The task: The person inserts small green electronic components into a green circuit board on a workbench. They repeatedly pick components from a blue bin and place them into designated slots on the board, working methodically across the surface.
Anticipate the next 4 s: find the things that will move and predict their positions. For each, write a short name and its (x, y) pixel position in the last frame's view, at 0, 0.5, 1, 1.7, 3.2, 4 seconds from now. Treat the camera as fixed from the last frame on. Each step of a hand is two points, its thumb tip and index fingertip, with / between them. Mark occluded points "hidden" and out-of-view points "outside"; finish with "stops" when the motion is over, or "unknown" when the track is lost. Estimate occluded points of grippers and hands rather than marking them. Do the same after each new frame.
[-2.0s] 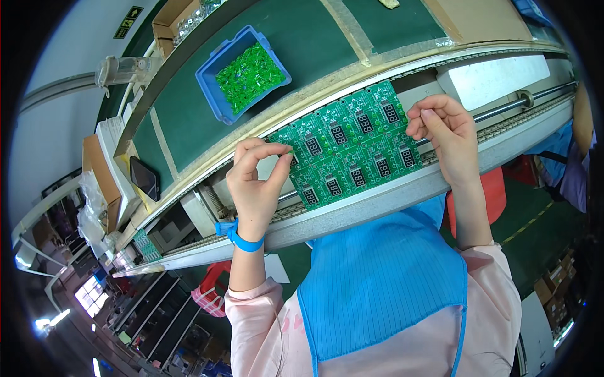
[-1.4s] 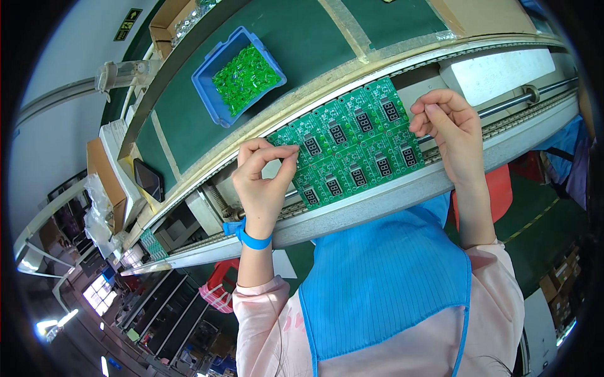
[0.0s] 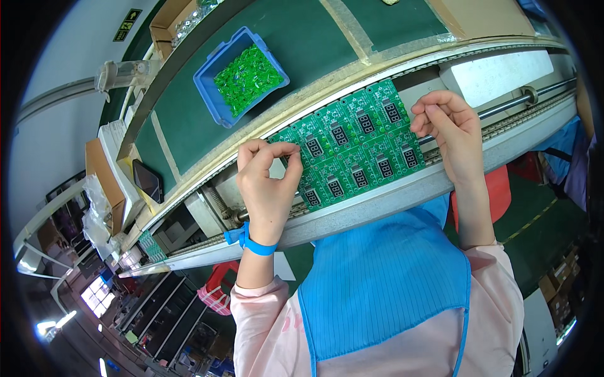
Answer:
small green LED: hidden hidden hidden hidden (342, 179) (322, 149)
left hand: (293, 156)/(291, 148) (289, 157)/(286, 148) (289, 157)/(285, 149) (242, 93)/(238, 84) (257, 140)/(250, 131) (268, 162)/(258, 151)
right hand: (430, 104)/(419, 100) (428, 105)/(416, 99) (427, 105)/(415, 98) (425, 107)/(413, 97) (346, 178)/(336, 174) (335, 150)/(321, 143)

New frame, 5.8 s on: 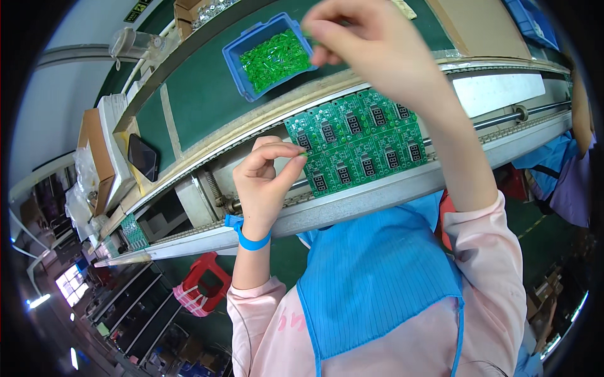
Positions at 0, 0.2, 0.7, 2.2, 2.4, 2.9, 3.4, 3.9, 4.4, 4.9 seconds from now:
small green LED: (305, 155) (311, 154) (305, 152) (314, 153) (317, 152) (317, 151) hidden hidden hidden hidden
small green LED: (308, 34) (416, 63) (437, 88) (436, 87) (436, 87) (436, 87) (436, 87) (436, 87) (421, 117) (338, 146)
small green LED: hidden (420, 75) (444, 102) (443, 103) (443, 103) (443, 104) (443, 103) (443, 103) hidden hidden
left hand: (301, 162)/(298, 150) (305, 161)/(300, 148) (301, 160)/(292, 143) (309, 156)/(309, 147) (308, 156)/(311, 145) (310, 156)/(314, 142) unknown
right hand: (317, 26)/(309, 29) (426, 64)/(408, 63) (446, 84)/(436, 88) (444, 85)/(434, 86) (444, 86)/(433, 85) (444, 85)/(434, 85) (443, 85)/(434, 85) (444, 86)/(433, 85) (424, 113)/(417, 116) (343, 146)/(338, 147)

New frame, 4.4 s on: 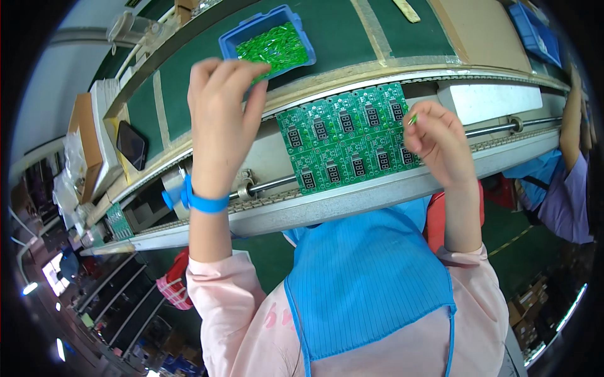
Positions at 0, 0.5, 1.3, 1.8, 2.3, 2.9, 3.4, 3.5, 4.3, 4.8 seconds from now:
small green LED: (413, 120) (328, 145) (354, 147) (352, 170) (351, 183) (355, 180) (356, 180) (355, 181) (355, 181) (356, 162)
small green LED: hidden hidden hidden (307, 171) (316, 189) (315, 186) (311, 188) (312, 189) (310, 186) hidden
left hand: (262, 87)/(267, 70) (266, 56)/(267, 47) (271, 82)/(274, 67) (304, 179)/(306, 162) (313, 195)/(311, 184) (306, 192)/(309, 183) (305, 194)/(307, 186) (306, 195)/(307, 187) (305, 192)/(303, 187) (304, 183)/(303, 179)
right hand: (417, 116)/(409, 119) (333, 145)/(327, 145) (357, 143)/(351, 144) (357, 173)/(349, 163) (355, 185)/(346, 174) (356, 184)/(352, 174) (363, 186)/(356, 178) (363, 187)/(355, 180) (361, 185)/(376, 179) (363, 168)/(369, 165)

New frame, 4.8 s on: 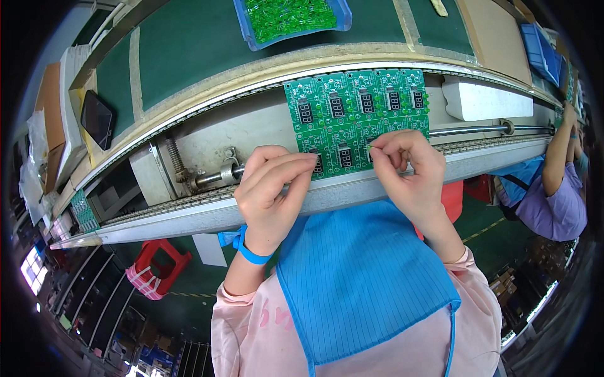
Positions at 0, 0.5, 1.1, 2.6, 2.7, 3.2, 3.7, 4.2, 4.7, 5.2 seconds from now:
small green LED: (369, 147) hidden hidden (401, 147) (400, 147) hidden hidden hidden hidden hidden
small green LED: hidden hidden hidden hidden hidden (435, 158) (419, 166) (400, 176) (394, 188) (387, 188)
left hand: (307, 166)/(309, 162) (312, 167)/(316, 158) (314, 169)/(318, 157) (301, 169)/(305, 155) (301, 168)/(306, 155) (310, 166)/(318, 145) (281, 89)/(289, 66) (270, 22)/(268, 14) (276, 21)/(271, 8) (301, 119)/(308, 102)
right hand: (375, 154)/(384, 152) (370, 158)/(369, 151) (370, 160)/(364, 150) (405, 154)/(411, 144) (404, 154)/(410, 143) (419, 158)/(407, 138) (419, 158)/(400, 171) (400, 173)/(389, 166) (395, 196)/(389, 182) (387, 196)/(385, 184)

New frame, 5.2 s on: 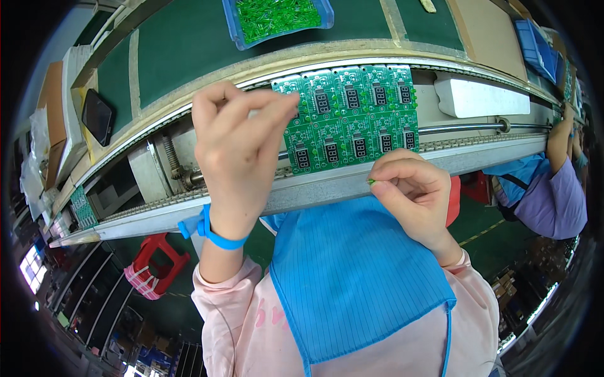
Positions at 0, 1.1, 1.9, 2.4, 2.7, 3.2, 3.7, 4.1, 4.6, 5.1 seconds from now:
small green LED: (372, 181) (348, 156) (348, 155) (344, 152) (344, 152) hidden hidden hidden hidden hidden
small green LED: hidden (298, 155) (298, 154) (295, 159) (298, 162) (309, 162) (307, 162) hidden hidden hidden
small green LED: hidden hidden hidden hidden hidden hidden hidden hidden (377, 123) (386, 149)
left hand: (285, 114)/(290, 97) (292, 164)/(291, 148) (287, 161)/(292, 150) (287, 166)/(290, 158) (291, 171)/(288, 157) (297, 167)/(301, 155) (294, 168)/(300, 154) (301, 169)/(307, 157) (295, 156)/(302, 146) (256, 26)/(255, 13)
right hand: (373, 190)/(370, 177) (358, 160)/(354, 145) (359, 162)/(352, 144) (354, 159)/(347, 141) (331, 51)/(327, 36) (262, 19)/(263, 18) (255, 15)/(252, 9) (268, 18)/(260, 11) (382, 128)/(371, 118) (388, 150)/(385, 143)

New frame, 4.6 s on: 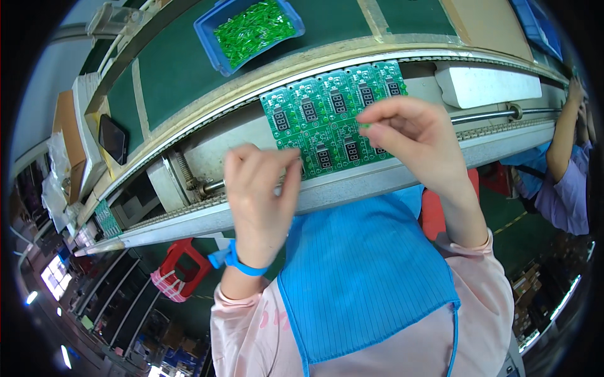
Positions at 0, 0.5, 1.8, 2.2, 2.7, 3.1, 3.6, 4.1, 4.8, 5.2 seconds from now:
small green LED: (363, 125) (381, 150) (379, 146) (373, 145) (373, 142) (370, 142) hidden hidden hidden hidden
left hand: (290, 164)/(293, 155) (242, 44)/(239, 31) (295, 158)/(300, 138) (300, 171)/(302, 154) (302, 172)/(305, 155) (298, 178)/(305, 160) (298, 182)/(299, 174) (296, 183)/(293, 170) (297, 179)/(300, 165) (298, 180)/(301, 166)
right hand: (369, 130)/(358, 121) (383, 150)/(380, 144) (385, 151)/(385, 144) (381, 148)/(380, 145) (381, 147)/(381, 144) (377, 150)/(376, 140) (305, 7)/outside (252, 17)/(256, 14) (241, 26)/(240, 22) (233, 27)/(233, 23)

